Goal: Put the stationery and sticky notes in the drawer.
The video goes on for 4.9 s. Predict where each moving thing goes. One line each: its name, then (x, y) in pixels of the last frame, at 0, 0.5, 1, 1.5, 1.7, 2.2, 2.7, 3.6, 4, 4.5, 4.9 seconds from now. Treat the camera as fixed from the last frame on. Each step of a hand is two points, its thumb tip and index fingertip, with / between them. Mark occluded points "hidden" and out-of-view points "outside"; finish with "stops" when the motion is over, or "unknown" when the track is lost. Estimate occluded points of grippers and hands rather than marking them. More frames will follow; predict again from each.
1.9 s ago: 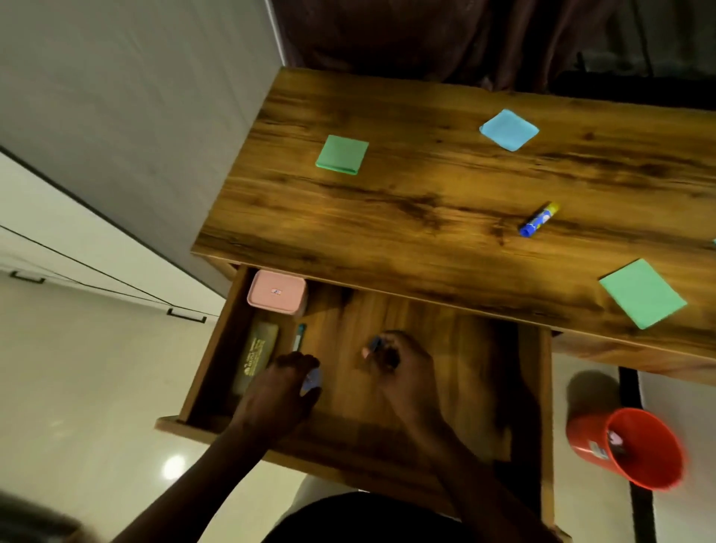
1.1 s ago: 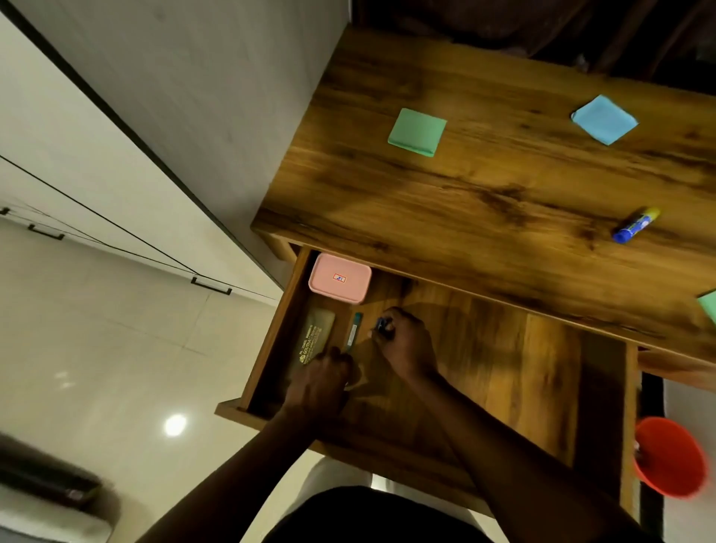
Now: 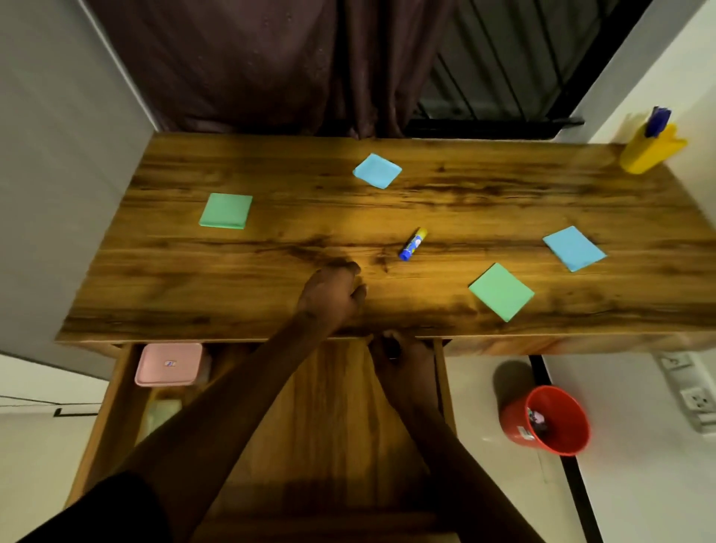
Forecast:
blue and yellow glue stick: (413, 244) (419, 238) (366, 283) (237, 418) (227, 439) (227, 445) (228, 452) stops
green sticky note pad: (226, 210) (226, 210) (226, 210) (226, 210) (226, 210) (226, 210) (226, 210) (231, 213) (246, 207) (379, 294) (383, 365)
left hand: (367, 285)/(358, 270) (420, 251)/(418, 243) (362, 305)/(363, 296) (241, 448)/(238, 443) (227, 465)/(231, 451) (224, 479)/(224, 461) (194, 445)/(202, 416) (252, 227)/(210, 210) (251, 217)/(235, 208) (381, 303)/(368, 282) (377, 376)/(371, 345)
right hand: (377, 339)/(373, 337) (432, 332)/(431, 326) (383, 317)/(382, 316) (237, 432)/(242, 428) (224, 448)/(230, 446) (240, 447)/(248, 436) (226, 448)/(245, 448) (274, 345)/(275, 349) (344, 306)/(344, 307) (468, 297)/(501, 275) (479, 310)/(522, 277)

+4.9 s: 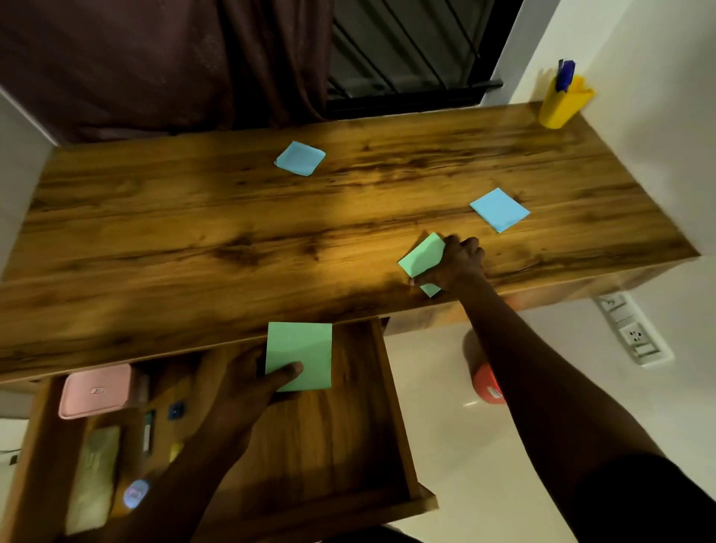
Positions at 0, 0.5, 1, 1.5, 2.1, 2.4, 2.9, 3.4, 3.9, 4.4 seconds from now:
green sticky note pad: (299, 356) (285, 392) (305, 448) (316, 463) stops
green sticky note pad: (426, 262) (369, 321) (362, 440) (368, 455) (368, 456) (365, 449) stops
blue sticky note pad: (300, 158) (300, 158) (300, 158) (300, 158) (300, 158) (300, 158) (299, 159) (296, 165) (358, 223) (377, 261)
left hand: (300, 368)/(291, 338) (265, 401)/(271, 386) (282, 470)/(287, 459) (296, 478)/(283, 441) (303, 453)/(285, 411) (299, 310)/(292, 308) (295, 169)/(266, 159) (311, 175)/(281, 167) (363, 227)/(354, 216) (381, 269)/(372, 249)
right hand: (411, 284)/(450, 246) (373, 316)/(370, 303) (354, 425)/(344, 417) (363, 427)/(354, 412) (348, 427)/(344, 406) (314, 378)/(325, 364) (312, 372)/(324, 359) (392, 294)/(392, 292) (491, 212)/(513, 196) (486, 224)/(521, 204)

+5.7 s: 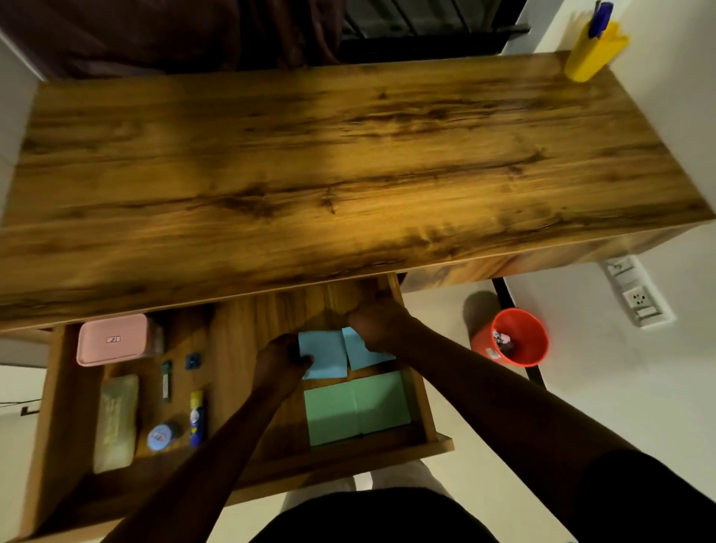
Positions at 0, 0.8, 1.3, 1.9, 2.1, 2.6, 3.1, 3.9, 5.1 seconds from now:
left hand: (310, 357)/(300, 340) (316, 373)/(300, 344) (315, 362)/(298, 339) (437, 379)/(435, 360) (525, 413)/(526, 395) outside outside outside outside
right hand: (364, 332)/(358, 324) (376, 347)/(370, 333) (366, 348)/(358, 325) (451, 387)/(446, 385) (537, 429)/(532, 424) outside outside outside outside

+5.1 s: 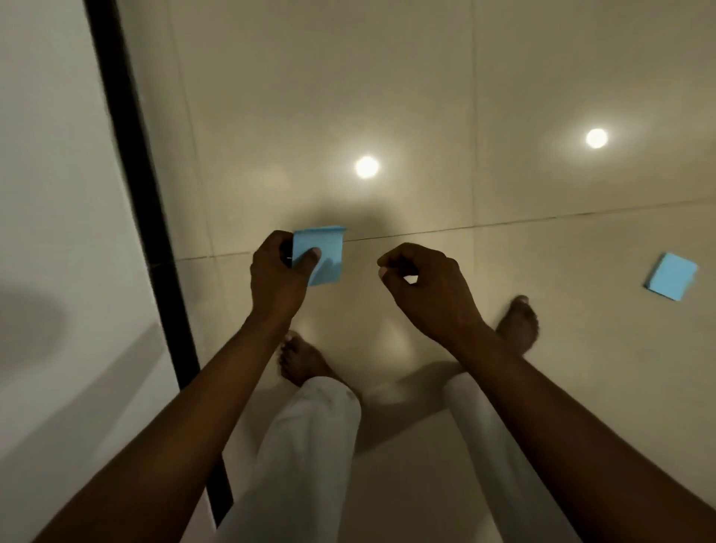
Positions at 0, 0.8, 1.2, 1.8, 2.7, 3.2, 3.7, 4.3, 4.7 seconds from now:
blue sticky note pad: (319, 255) outside outside (696, 264) hidden hidden hidden hidden hidden
left hand: (315, 248)/(301, 245) outside outside outside unknown
right hand: (384, 270)/(380, 266) outside outside (661, 287)/(683, 293) unknown

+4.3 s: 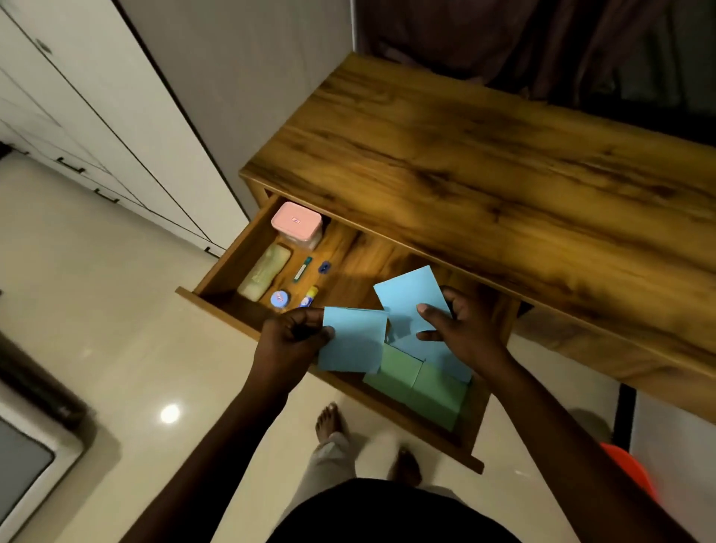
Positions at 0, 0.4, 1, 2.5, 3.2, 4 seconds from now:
blue sticky note pad: (412, 302) (395, 285) (373, 304) (362, 301) (362, 301) hidden
wooden drawer: (352, 319) (352, 319) (352, 319) (344, 306) (355, 273) (373, 247)
left hand: (328, 331)/(334, 326) (329, 320)/(330, 315) (339, 332)/(337, 324) (300, 367)/(309, 354) (330, 318)/(337, 311) (364, 243)/(378, 226)
right hand: (419, 308)/(419, 297) (405, 283)/(411, 266) (381, 307)/(381, 288) (330, 381)/(335, 371) (359, 335)/(362, 326) (407, 256)/(416, 231)

